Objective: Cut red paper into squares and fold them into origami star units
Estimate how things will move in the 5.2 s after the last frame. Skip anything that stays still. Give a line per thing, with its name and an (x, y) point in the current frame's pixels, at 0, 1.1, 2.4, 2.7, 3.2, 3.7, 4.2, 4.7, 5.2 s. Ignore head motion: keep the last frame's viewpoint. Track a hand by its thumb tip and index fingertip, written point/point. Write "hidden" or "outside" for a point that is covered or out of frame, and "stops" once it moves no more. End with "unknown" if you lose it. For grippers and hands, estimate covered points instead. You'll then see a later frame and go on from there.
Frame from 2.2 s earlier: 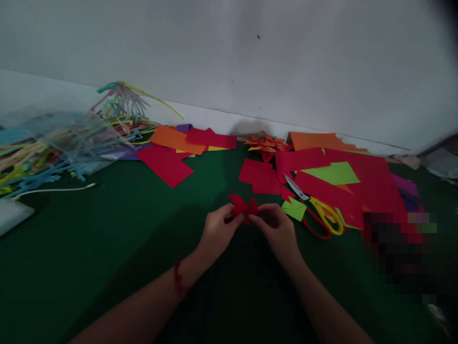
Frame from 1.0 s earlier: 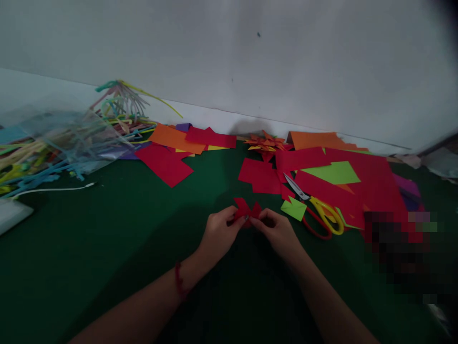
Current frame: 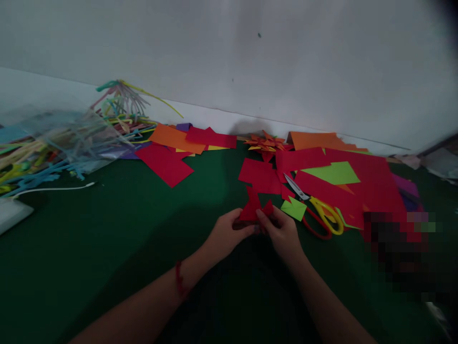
left hand: (257, 225)/(257, 216) (249, 214)/(243, 216) (251, 220)/(246, 223) (252, 219)/(243, 223) (253, 224)/(251, 226) (250, 218)/(250, 218) (252, 220)/(253, 219) (255, 226)/(255, 226) (256, 224)/(259, 224)
right hand: (258, 213)/(258, 218) (261, 213)/(265, 223) (255, 216)/(257, 224) (256, 215)/(259, 224) (257, 218)/(260, 228) (257, 215)/(259, 226) (258, 218)/(262, 231) (255, 219)/(255, 235) (258, 218)/(261, 232)

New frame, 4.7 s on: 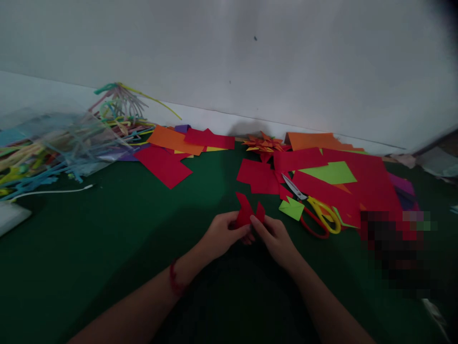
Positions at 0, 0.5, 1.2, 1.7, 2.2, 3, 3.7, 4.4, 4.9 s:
folded red paper star unit: (248, 212) (253, 210) (260, 207) (254, 203) (249, 230) (247, 218) (250, 212) stops
left hand: (252, 226)/(253, 226) (254, 224)/(257, 224) (244, 209)/(247, 216) (243, 208)/(245, 215) (246, 215)/(244, 216) (245, 215)/(241, 214) (248, 214)/(247, 213) (249, 218)/(249, 214) (249, 221)/(254, 214)
right hand: (253, 219)/(253, 235) (255, 218)/(259, 232) (262, 207)/(267, 225) (258, 212)/(257, 213) (259, 220)/(249, 213) (257, 223)/(246, 223) (256, 213)/(257, 211) (256, 213)/(260, 213) (258, 211)/(263, 214)

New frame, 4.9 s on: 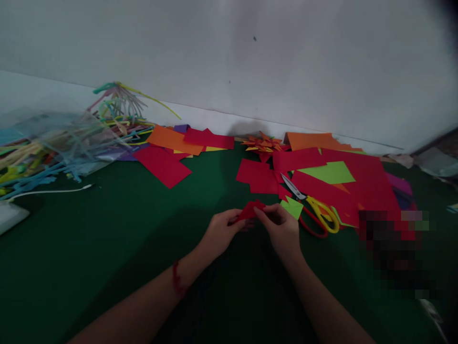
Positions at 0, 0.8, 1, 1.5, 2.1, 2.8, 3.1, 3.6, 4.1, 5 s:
folded red paper star unit: (251, 210) (251, 208) (253, 209) (253, 208) (251, 210) (257, 208) (257, 206) (263, 205) (253, 210) (253, 212)
left hand: (248, 221)/(253, 214) (247, 216)/(249, 216) (250, 218)/(251, 218) (247, 218)/(251, 218) (251, 221)/(254, 221) (252, 225)/(255, 221) (249, 217)/(252, 221) (243, 209)/(251, 222) (247, 216)/(250, 222) (253, 223)/(255, 223)
right hand: (257, 211)/(262, 213) (253, 213)/(257, 199) (254, 213)/(251, 209) (254, 212)/(253, 215) (252, 214)/(254, 219) (259, 208)/(260, 215) (259, 208)/(259, 214) (266, 206)/(265, 212) (256, 211)/(254, 216) (254, 214)/(258, 224)

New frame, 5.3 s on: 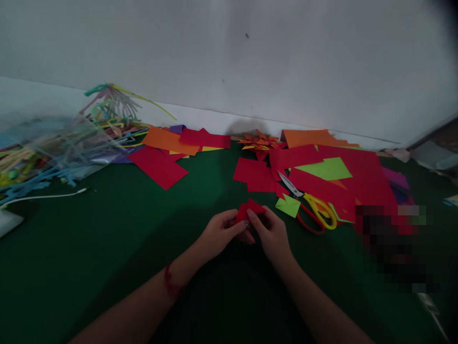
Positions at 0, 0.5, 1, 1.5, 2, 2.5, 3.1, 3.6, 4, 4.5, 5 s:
folded red paper star unit: (250, 210) (252, 211) (248, 215) (248, 227) (258, 211) (253, 216) (253, 209) (278, 196) (258, 210) (292, 200) (293, 200)
green and red origami assembly: (286, 202) (286, 202) (286, 202) (286, 202) (286, 202) (286, 202) (286, 202) (286, 202) (286, 202) (278, 192) (268, 180)
left hand: (250, 222)/(252, 223) (246, 215)/(251, 226) (252, 225)/(256, 230) (253, 238)/(258, 243) (236, 206)/(250, 231) (242, 212)/(256, 234) (240, 209)/(243, 233) (242, 210)/(246, 209) (243, 219)/(245, 201) (277, 200)/(274, 191) unknown
right hand: (250, 212)/(250, 217) (253, 210)/(253, 215) (250, 217)/(252, 223) (250, 219)/(256, 229) (265, 204)/(268, 214) (258, 209)/(262, 218) (252, 214)/(254, 215) (279, 194)/(282, 197) (256, 209)/(257, 209) (289, 203)/(290, 203) (294, 199)/(294, 201)

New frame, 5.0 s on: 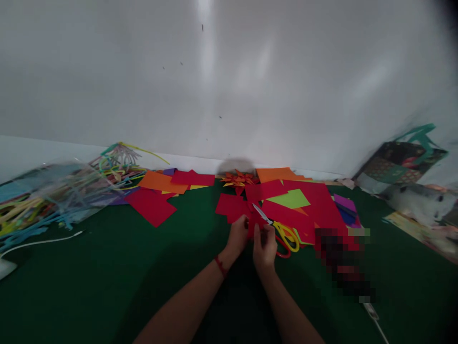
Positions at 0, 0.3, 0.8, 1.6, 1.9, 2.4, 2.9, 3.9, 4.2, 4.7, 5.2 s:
folded red paper star unit: (258, 228) (259, 227) (247, 191) (245, 192) (242, 193) (243, 199) (244, 201) (240, 202) stops
green and red origami assembly: (238, 213) (232, 207) (210, 195) (213, 192) (215, 194) (216, 196) (215, 196) (216, 196) (218, 196) (219, 193) (219, 193)
right hand: (258, 227)/(260, 229) (257, 223)/(262, 229) (240, 190)/(242, 189) (246, 191)/(246, 182) (243, 195)/(240, 180) (238, 199)/(236, 191) (236, 201)/(234, 195) (232, 203)/(231, 196) (230, 201)/(233, 195) stops

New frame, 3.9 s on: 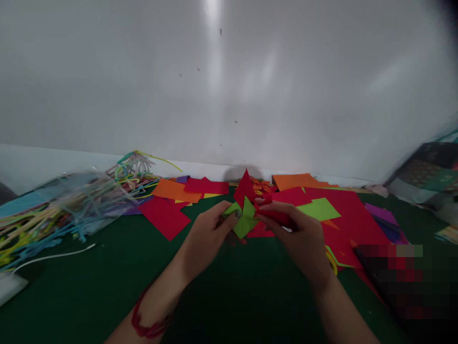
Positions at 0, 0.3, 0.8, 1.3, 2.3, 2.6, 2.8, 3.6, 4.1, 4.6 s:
folded red paper star unit: (275, 217) (274, 214) (272, 214) (272, 214) (269, 216) (262, 219) (256, 219) (258, 215) (261, 220) (262, 220)
left hand: (241, 213)/(241, 220) (241, 213)/(235, 203) (246, 226)/(251, 212) (249, 226)/(254, 216) (243, 225)/(246, 216) (241, 223)/(244, 216) (239, 224)/(244, 214) (240, 225)/(244, 205) (243, 226)/(249, 209) (243, 227)/(249, 210)
right hand: (263, 218)/(263, 209) (262, 216)/(264, 207) (262, 211)/(265, 204) (261, 212)/(264, 204) (257, 215)/(258, 207) (256, 220)/(251, 211) (259, 221)/(247, 209) (263, 214)/(256, 197) (258, 216)/(253, 215) (260, 218)/(253, 222)

